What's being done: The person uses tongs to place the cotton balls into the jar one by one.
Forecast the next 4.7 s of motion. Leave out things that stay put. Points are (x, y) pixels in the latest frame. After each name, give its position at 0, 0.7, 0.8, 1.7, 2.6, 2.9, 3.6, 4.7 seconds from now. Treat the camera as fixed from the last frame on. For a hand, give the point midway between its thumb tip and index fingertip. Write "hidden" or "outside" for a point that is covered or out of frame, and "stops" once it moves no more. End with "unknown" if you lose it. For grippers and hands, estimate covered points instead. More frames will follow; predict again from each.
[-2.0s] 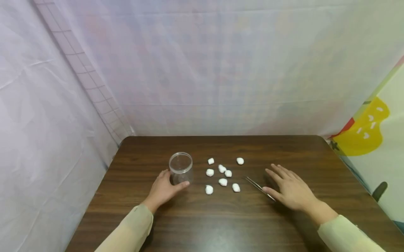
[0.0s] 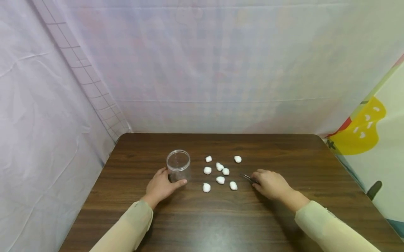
metal tweezers: (252, 180) (248, 182) (248, 183) (245, 184) (245, 183) (246, 178) (205, 148) (197, 153)
white cotton ball: (234, 185) (234, 185) (234, 185) (234, 185) (234, 185) (235, 181) (195, 151) (186, 177)
right hand: (257, 180) (255, 182) (255, 183) (253, 185) (254, 183) (255, 177) (215, 148) (206, 151)

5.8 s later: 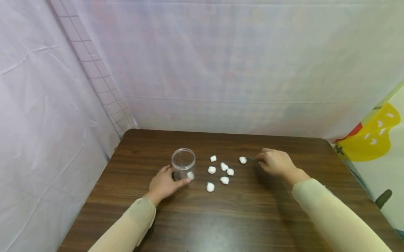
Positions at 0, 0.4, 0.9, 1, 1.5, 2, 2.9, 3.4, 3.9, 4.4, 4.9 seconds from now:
metal tweezers: (254, 158) (252, 160) (252, 160) (253, 160) (251, 161) (236, 154) (197, 154) (197, 155) (210, 152) (240, 172) (237, 176)
white cotton ball: (243, 160) (243, 160) (243, 160) (244, 160) (241, 161) (225, 155) (187, 156) (187, 158) (187, 167) stops
right hand: (262, 160) (260, 162) (260, 161) (261, 161) (259, 161) (244, 154) (209, 153) (209, 154) (221, 153) (249, 174) (246, 176)

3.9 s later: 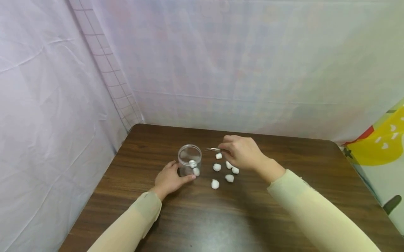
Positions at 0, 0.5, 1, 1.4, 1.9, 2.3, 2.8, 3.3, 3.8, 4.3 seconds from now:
metal tweezers: (216, 149) (245, 171) (242, 175) (240, 177) (240, 178) (240, 177) (241, 177) (244, 176) (240, 165) (230, 152)
white cotton ball: (229, 178) (229, 178) (229, 178) (229, 178) (229, 178) (229, 179) (231, 178) (234, 177) (230, 167) (219, 154)
right hand: (227, 150) (255, 173) (251, 176) (250, 177) (250, 178) (249, 179) (251, 177) (255, 176) (251, 167) (240, 154)

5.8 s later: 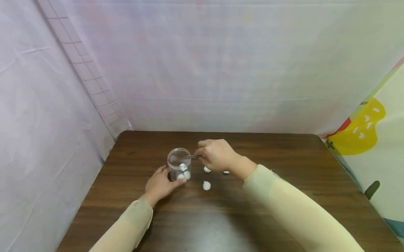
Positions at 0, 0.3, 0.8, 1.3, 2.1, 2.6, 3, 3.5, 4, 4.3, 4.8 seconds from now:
metal tweezers: (194, 156) (212, 155) (227, 175) (223, 181) (217, 183) (217, 183) (217, 183) (217, 183) (217, 183) (219, 181) (227, 177)
white cotton ball: (206, 185) (206, 185) (206, 185) (206, 185) (206, 185) (206, 185) (206, 185) (206, 185) (207, 184) (209, 183) (215, 179)
right hand: (206, 154) (221, 157) (235, 177) (231, 181) (227, 182) (227, 183) (228, 183) (227, 183) (227, 182) (230, 180) (236, 176)

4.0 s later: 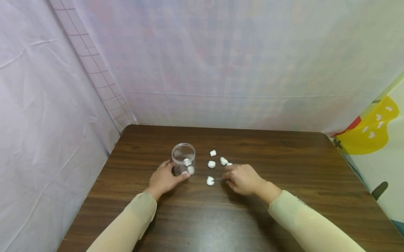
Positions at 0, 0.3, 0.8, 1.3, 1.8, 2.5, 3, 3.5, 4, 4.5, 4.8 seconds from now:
metal tweezers: (221, 179) (223, 177) (231, 173) (230, 164) (225, 156) (203, 143) (195, 149) (195, 151) (195, 151) (203, 147) (224, 152)
white cotton ball: (210, 181) (213, 179) (219, 175) (219, 165) (214, 157) (192, 145) (185, 151) (185, 153) (187, 157) (181, 169) (181, 169)
right hand: (231, 179) (233, 177) (240, 173) (240, 164) (235, 156) (213, 143) (206, 148) (207, 149) (206, 150) (214, 147) (233, 153)

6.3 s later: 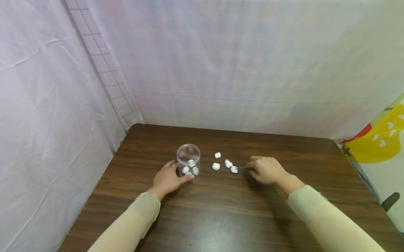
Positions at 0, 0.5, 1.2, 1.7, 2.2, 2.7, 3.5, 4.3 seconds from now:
metal tweezers: (244, 169) (243, 169) (243, 169) (244, 169) (246, 168) (243, 165) (225, 150) (204, 148)
white cotton ball: (234, 169) (234, 169) (234, 169) (234, 170) (236, 170) (232, 167) (214, 151) (194, 150)
right hand: (253, 169) (252, 169) (252, 169) (252, 169) (255, 169) (252, 166) (235, 150) (215, 147)

